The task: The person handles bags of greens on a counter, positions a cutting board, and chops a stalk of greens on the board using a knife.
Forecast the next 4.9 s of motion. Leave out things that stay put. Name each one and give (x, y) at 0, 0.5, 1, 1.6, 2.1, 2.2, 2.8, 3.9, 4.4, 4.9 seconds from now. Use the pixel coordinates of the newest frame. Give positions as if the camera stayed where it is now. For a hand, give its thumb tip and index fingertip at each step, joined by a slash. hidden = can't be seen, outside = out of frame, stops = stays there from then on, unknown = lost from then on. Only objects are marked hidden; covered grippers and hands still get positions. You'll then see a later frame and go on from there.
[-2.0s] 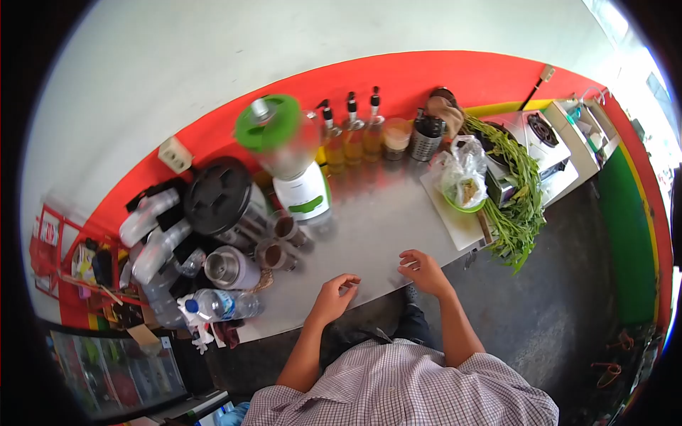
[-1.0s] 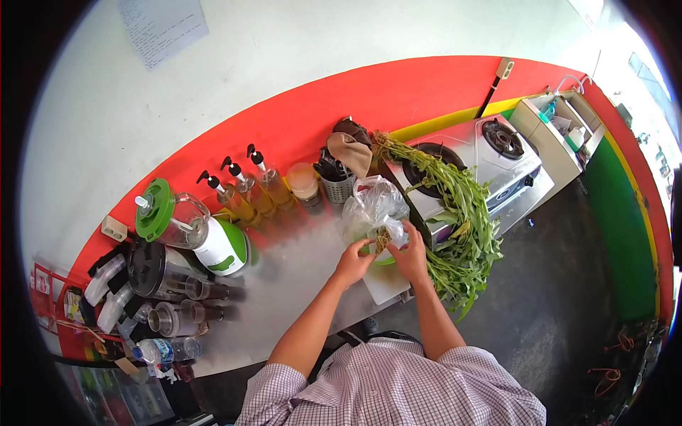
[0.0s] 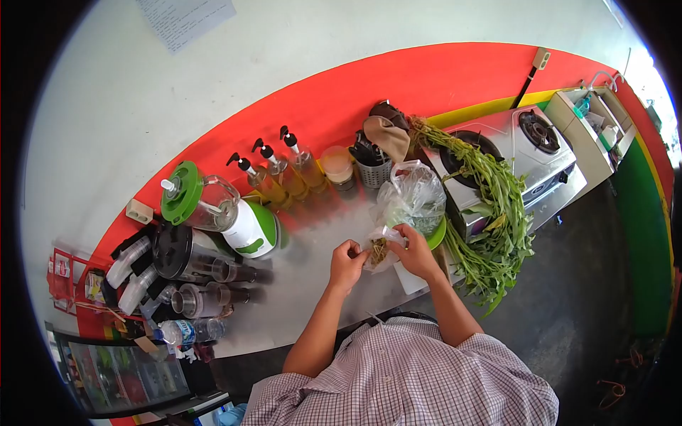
small plastic bag of brownish scraps: (378, 250) (359, 260) (347, 198) stops
large clear plastic bag of chopped greens: (412, 199) (412, 199) (412, 199) (412, 199) (414, 211) (414, 209) (358, 239) (345, 267) (351, 268) (353, 281)
left hand: (369, 252)/(363, 255) (345, 261)/(344, 259) (343, 210)/(337, 204) (337, 205)/(324, 202) (403, 209)/(395, 205) (396, 207)/(390, 207) (330, 238)/(324, 225) (325, 276)/(326, 275) (307, 271)/(320, 267) (304, 272)/(306, 270)
right hand: (393, 245)/(393, 228) (370, 258)/(373, 243) (356, 216)/(362, 183) (395, 221)/(402, 210) (424, 194)/(428, 188) (436, 189)/(439, 188) (391, 241)/(396, 225) (356, 290)/(372, 254) (380, 253)/(377, 248) (388, 250)/(390, 250)

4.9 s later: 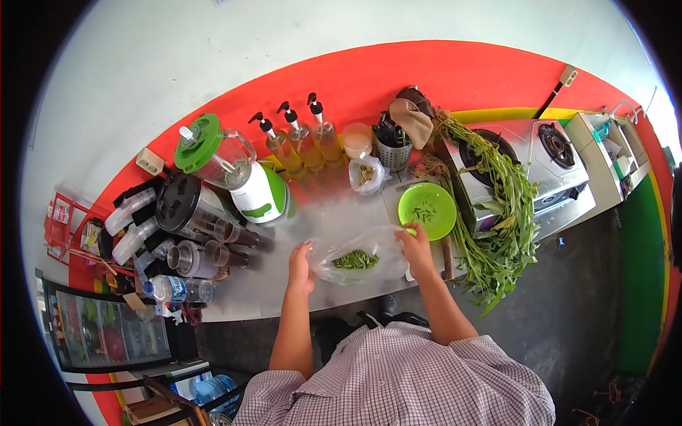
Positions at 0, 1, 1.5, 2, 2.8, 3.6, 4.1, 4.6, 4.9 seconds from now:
large clear plastic bag of chopped greens: (356, 259) (362, 259) (377, 256) (390, 262) (371, 263) (371, 263) (376, 261) (367, 236) (367, 236)
green plastic bowl: (427, 211) (427, 211) (427, 211) (428, 211) (326, 214) (315, 193) stops
white cutting board: (432, 247) (432, 247) (432, 247) (432, 247) (432, 247) (432, 247) (432, 247) (432, 247) (419, 227)
wooden-handled knife: (447, 251) (447, 251) (447, 251) (447, 251) (447, 251) (447, 251) (447, 251) (447, 251) (447, 233)
left hand: (309, 242)/(311, 241) (321, 256)/(330, 252) (358, 233)/(365, 235) (383, 243)/(379, 225) (319, 240)/(317, 236) (315, 221)/(312, 214) (364, 250)/(353, 240) (409, 254)/(405, 242) (414, 267)/(407, 257)
right hand: (398, 231)/(399, 232) (403, 238)/(395, 238) (400, 244)/(392, 247) (431, 234)/(426, 235) (349, 227)/(346, 229) (336, 217)/(345, 201) (380, 249)/(392, 230) (439, 259)/(455, 244) (449, 263)/(456, 252)

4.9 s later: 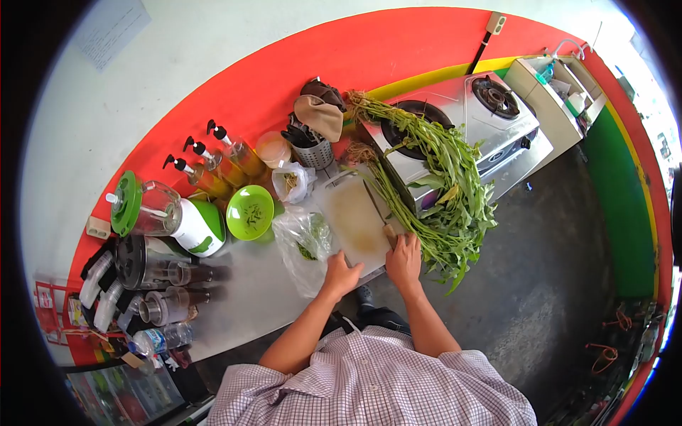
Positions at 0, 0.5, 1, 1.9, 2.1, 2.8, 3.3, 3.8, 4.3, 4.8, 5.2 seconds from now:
large clear plastic bag of chopped greens: (305, 246) (305, 246) (305, 246) (305, 246) (305, 246) (305, 246) (305, 246) (305, 246) (300, 252) (320, 241) (325, 243)
white cutting board: (355, 222) (354, 221) (353, 218) (280, 276) (265, 294) (257, 312) (256, 302) stops
wooden-handled knife: (385, 222) (385, 221) (388, 220) (337, 239) (313, 256) (277, 270) (267, 294) stops
left hand: (360, 264)/(352, 254) (356, 247)/(357, 249) (348, 240)/(346, 231) (295, 317)/(283, 300) (282, 334)/(276, 320) (259, 351)/(242, 345) (261, 334)/(230, 318) (269, 330)/(238, 319) (279, 296)/(271, 283) (287, 248)/(296, 249) (296, 237)/(303, 238)
right hand: (396, 251)/(401, 238) (391, 249)/(400, 238) (395, 245)/(403, 236) (331, 275)/(339, 261) (307, 292)/(317, 275) (285, 298)/(287, 278) (287, 317)/(283, 301) (288, 319)/(285, 302) (309, 269)/(312, 248) (340, 214)/(336, 218) (336, 222)/(339, 197)

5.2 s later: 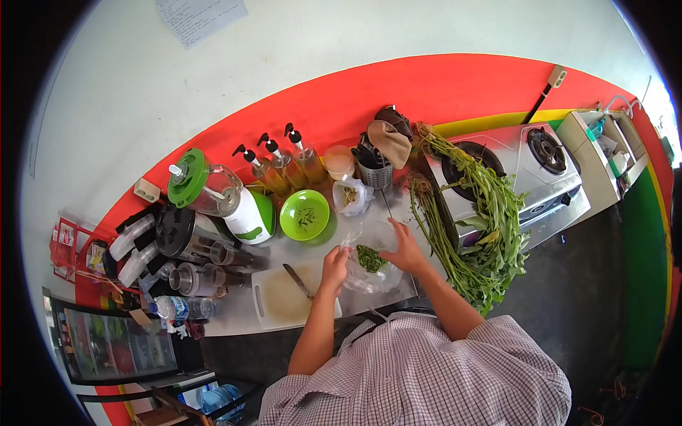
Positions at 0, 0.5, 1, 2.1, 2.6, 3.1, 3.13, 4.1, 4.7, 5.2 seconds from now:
large clear plastic bag of chopped greens: (370, 259) (369, 267) (365, 261) (375, 257) (382, 206) stops
long green stalk: hidden hidden hidden hidden hidden hidden hidden (424, 208) (319, 289) (303, 287)
left hand: (346, 248)/(352, 250) (356, 273)/(336, 271) (330, 266)/(335, 257) (338, 265)/(343, 254) (359, 219)/(353, 205) (379, 235)/(364, 217) (379, 236)/(365, 217) (353, 271)/(351, 259) (279, 315)/(276, 311) (270, 328)/(259, 328)
right hand: (387, 242)/(394, 221) (381, 244)/(386, 220) (391, 244)/(386, 243) (416, 243)/(412, 246) (408, 213)/(402, 210) (423, 239)/(424, 227) (424, 239)/(424, 228) (420, 239)/(418, 230) (328, 310)/(319, 294) (312, 322)/(314, 297)

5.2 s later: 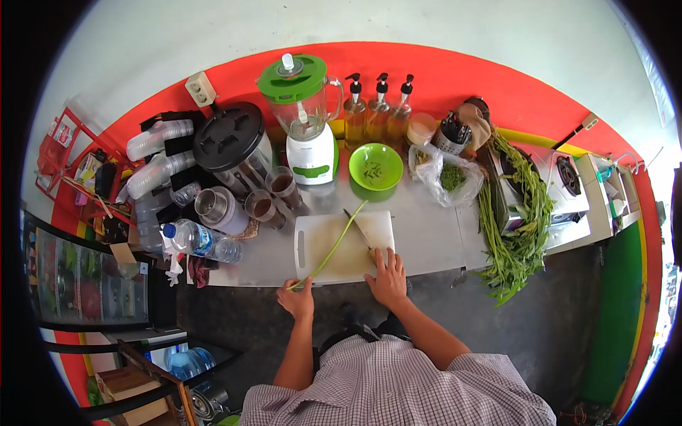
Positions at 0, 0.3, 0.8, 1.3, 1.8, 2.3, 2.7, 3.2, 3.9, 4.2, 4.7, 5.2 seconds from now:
wooden-handled knife: (367, 243) (367, 243) (367, 243) (367, 243) (367, 243) (367, 243) (367, 243) (367, 243) (367, 243) (367, 243) (395, 241) (396, 243)
long green stalk: (336, 246) (340, 242) (364, 238) (359, 217) (359, 217) (359, 217) (359, 217) (359, 217) (359, 217) (359, 217) (357, 209) (357, 216)
small leafy sprig: hidden hidden hidden hidden hidden (484, 211) (486, 218) (474, 215) (379, 237) (363, 240) stops
left hand: (306, 282)/(293, 282) (314, 272)/(301, 268) (337, 270)/(328, 264) (403, 238)/(397, 218) (483, 228)/(481, 204) (476, 215)/(472, 212) (475, 227)/(474, 212) (464, 222)/(462, 218) (368, 249)/(365, 245) (351, 256)/(344, 244) (354, 222)/(354, 204) (354, 224)/(355, 217)
right hand: (368, 278)/(379, 250) (369, 277)/(383, 249) (395, 272)/(412, 246) (463, 245)/(472, 232) (492, 240)/(496, 229) (497, 238)/(501, 229) (496, 238)/(500, 229) (496, 240)/(502, 230) (411, 239)/(417, 223) (399, 254)/(409, 238) (392, 265)/(402, 247) (394, 266)/(405, 248)

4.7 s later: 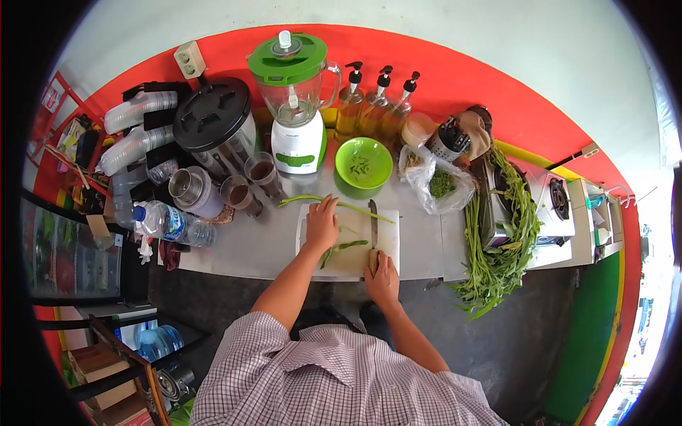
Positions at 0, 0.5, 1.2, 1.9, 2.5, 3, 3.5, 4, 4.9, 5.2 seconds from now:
wooden-handled knife: (374, 244) (375, 246) (381, 248) (367, 267) (350, 274) (359, 261) (351, 273) (382, 253) (421, 244) (415, 244)
long green stalk: (339, 203) (337, 213) (296, 232) stops
small leafy sprig: (341, 246) (341, 246) (343, 238) (315, 238) (275, 213) (320, 242) (326, 246) (334, 231) (369, 254) (369, 250)
left hand: (333, 219)/(336, 200) (333, 223)/(335, 215) (332, 241)/(325, 233) (307, 221)/(302, 220) (279, 222)/(273, 221) (309, 233)/(303, 232) (288, 226)/(282, 228) (333, 238)/(329, 225) (362, 266)/(365, 262) (362, 250)/(362, 238)
right hand: (368, 269)/(381, 251) (371, 270)/(384, 253) (382, 273)/(389, 258) (375, 287)/(377, 277) (362, 289)/(359, 286) (365, 279)/(363, 277) (359, 290)/(360, 284) (371, 272)/(374, 274) (397, 251)/(405, 252) (386, 251)/(396, 252)

